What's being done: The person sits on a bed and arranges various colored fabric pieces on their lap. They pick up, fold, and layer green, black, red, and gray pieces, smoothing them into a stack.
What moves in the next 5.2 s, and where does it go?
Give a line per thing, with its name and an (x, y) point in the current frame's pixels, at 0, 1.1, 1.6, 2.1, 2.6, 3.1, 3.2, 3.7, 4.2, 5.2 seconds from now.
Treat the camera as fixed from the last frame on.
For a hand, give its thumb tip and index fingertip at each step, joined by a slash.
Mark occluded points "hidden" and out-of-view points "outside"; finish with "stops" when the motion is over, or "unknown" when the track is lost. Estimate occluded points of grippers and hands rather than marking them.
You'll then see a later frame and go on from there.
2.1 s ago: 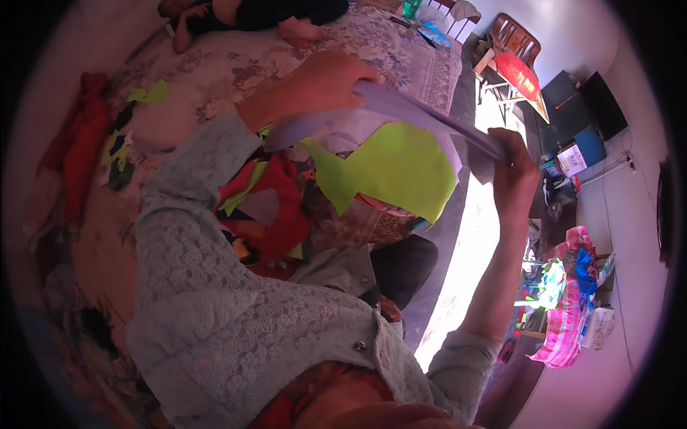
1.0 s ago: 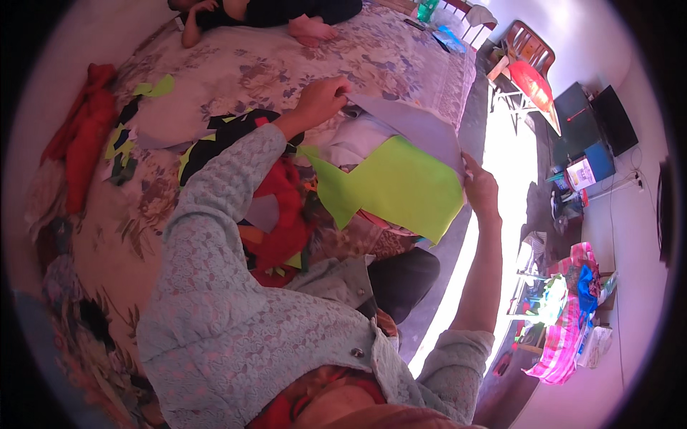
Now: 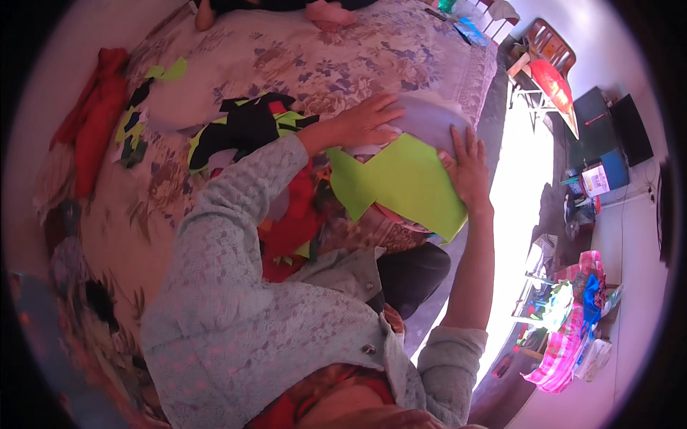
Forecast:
tapered black fabric piece: (249, 125) (255, 126) (259, 125) (288, 102) (410, 152) (421, 155) (421, 155) (426, 162) (402, 158) (402, 158)
left hand: (392, 140)/(404, 114) (246, 110)/(232, 108) (243, 120)/(235, 120) (296, 58)/(285, 56) (431, 206)/(439, 176) (425, 200)/(433, 180) (425, 196)/(431, 179) (403, 172)/(406, 152) (405, 180)/(405, 154) (256, 112)/(248, 108)
right hand: (441, 155)/(457, 130) (424, 184)/(441, 154) (425, 185)/(440, 156) (422, 184)/(439, 155) (451, 198)/(466, 184) (481, 182)/(495, 171) (486, 184)/(501, 173) (504, 191)/(508, 181) (437, 180)/(454, 154) (433, 180)/(451, 155)

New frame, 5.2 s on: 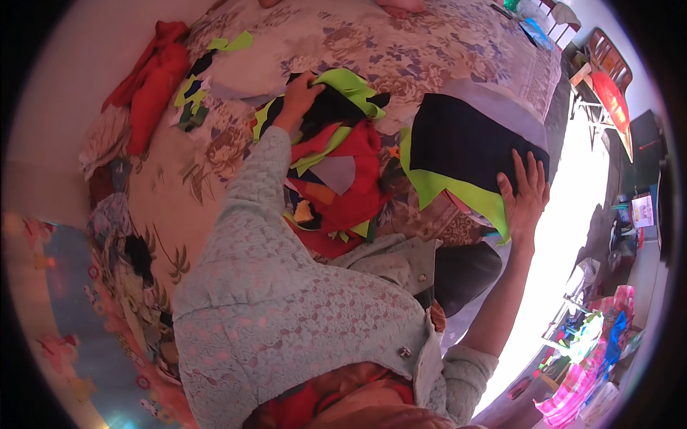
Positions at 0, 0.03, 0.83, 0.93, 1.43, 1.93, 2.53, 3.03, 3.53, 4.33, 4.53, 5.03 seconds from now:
wide black fabric piece: (327, 107) (327, 106) (312, 100) (310, 99) (333, 73) (511, 12) (574, 111) (481, 160) (484, 165) (474, 171) stops
left hand: (324, 87)/(315, 84) (320, 84)/(311, 81) (345, 121)/(352, 104) (343, 114)/(348, 102) (322, 24)/(331, 24) outside outside (431, 91)/(441, 96) (432, 142)/(440, 109) (467, 154)/(473, 116) stops
right hand: (498, 175)/(517, 152) (498, 175)/(516, 152) (500, 175)/(517, 153) (499, 175)/(516, 152) (498, 174)/(516, 152) (497, 175)/(524, 150) (539, 170)/(543, 162) (539, 218)/(544, 207) (542, 227)/(548, 217) (487, 161)/(508, 135) stops

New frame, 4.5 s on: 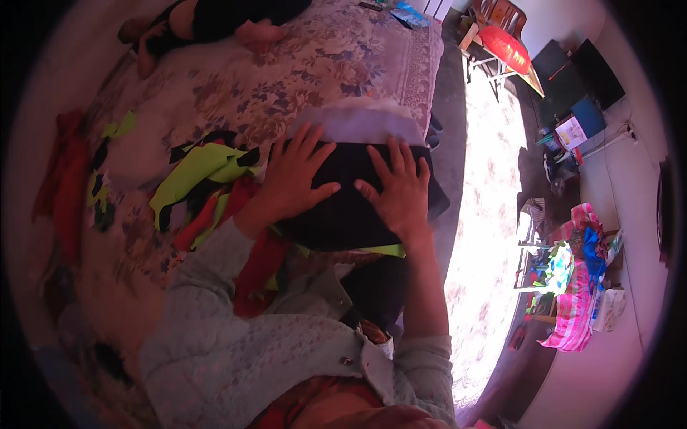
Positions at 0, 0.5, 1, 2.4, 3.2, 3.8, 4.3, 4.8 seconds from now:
lime green fabric piece: (208, 164) (208, 164) (208, 164) (177, 143) (381, 143) (379, 136) (379, 137) (377, 122)
left hand: (335, 186)/(329, 145) (329, 186)/(328, 145) (341, 177)/(333, 141) (169, 130)/(169, 135) (365, 117)/(365, 107) (352, 112)/(347, 102) (359, 113)/(356, 105) (354, 97)/(349, 93)

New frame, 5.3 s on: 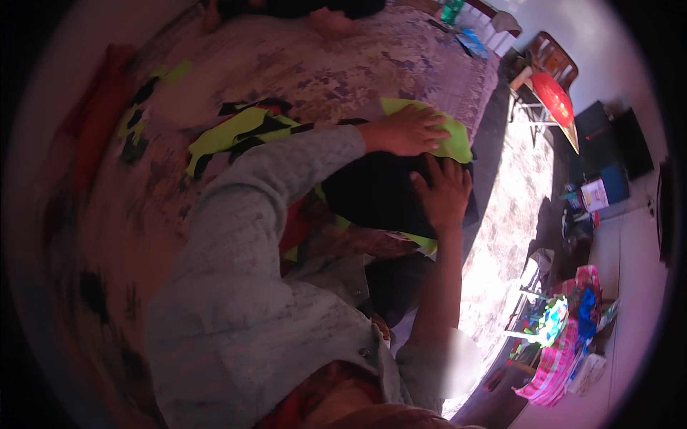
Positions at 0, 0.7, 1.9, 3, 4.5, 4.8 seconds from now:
long lime green fabric piece: (225, 132) (225, 132) (211, 140) (272, 64) (405, 135) (404, 131)
left hand: (434, 146)/(449, 132) (431, 130)/(439, 111) (249, 133)/(243, 130) (254, 40)/(261, 37) (427, 200)/(439, 171) (426, 199)/(435, 170)
right hand: (416, 176)/(432, 152) (426, 175)/(447, 150) unknown

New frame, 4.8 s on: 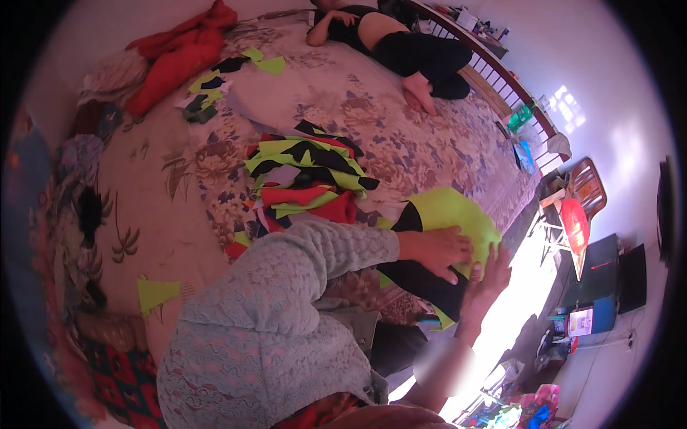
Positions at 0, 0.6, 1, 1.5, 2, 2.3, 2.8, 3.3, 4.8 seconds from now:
left hand: (450, 282)/(466, 261) (450, 283)/(467, 262) (452, 281)/(465, 261) (448, 281)/(466, 262) (447, 273)/(464, 256) (449, 270)/(466, 257) (450, 262)/(465, 250) (439, 207)/(438, 181) (418, 190)/(408, 195)
right hand: (476, 265)/(492, 249) (463, 271)/(478, 258) (462, 270)/(477, 257) (460, 271)/(475, 257) (472, 304)/(479, 291) (419, 363)/(426, 359) (386, 362)/(401, 358) (455, 343)/(463, 336) (465, 353)/(460, 336)

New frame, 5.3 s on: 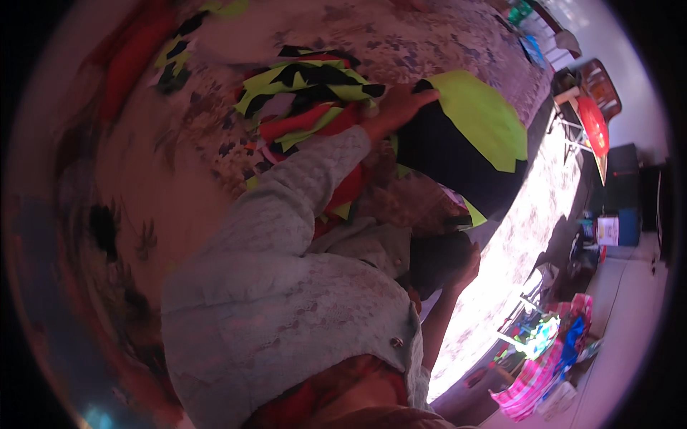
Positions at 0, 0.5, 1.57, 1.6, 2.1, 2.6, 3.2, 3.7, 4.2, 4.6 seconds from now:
triangular lime green fabric piece: hidden hidden hidden hidden (316, 50) (318, 63) (494, 56) (490, 160) (507, 158) (551, 138)
left hand: (434, 95)/(422, 94) (440, 102)/(426, 103) (307, 67)/(301, 60) (306, 66)/(301, 60) (293, 46)/(287, 43) (312, 44)/(304, 42) (510, 10)/(519, 22) (483, 131)/(490, 117) (514, 136)/(529, 120) (542, 139)/(559, 132)
right hand: (469, 254)/(476, 242) (447, 245)/(457, 240) (438, 239)/(445, 234) (438, 239)/(445, 235) (441, 237)/(445, 237) (441, 238)/(443, 236) (436, 231)/(439, 229) stops

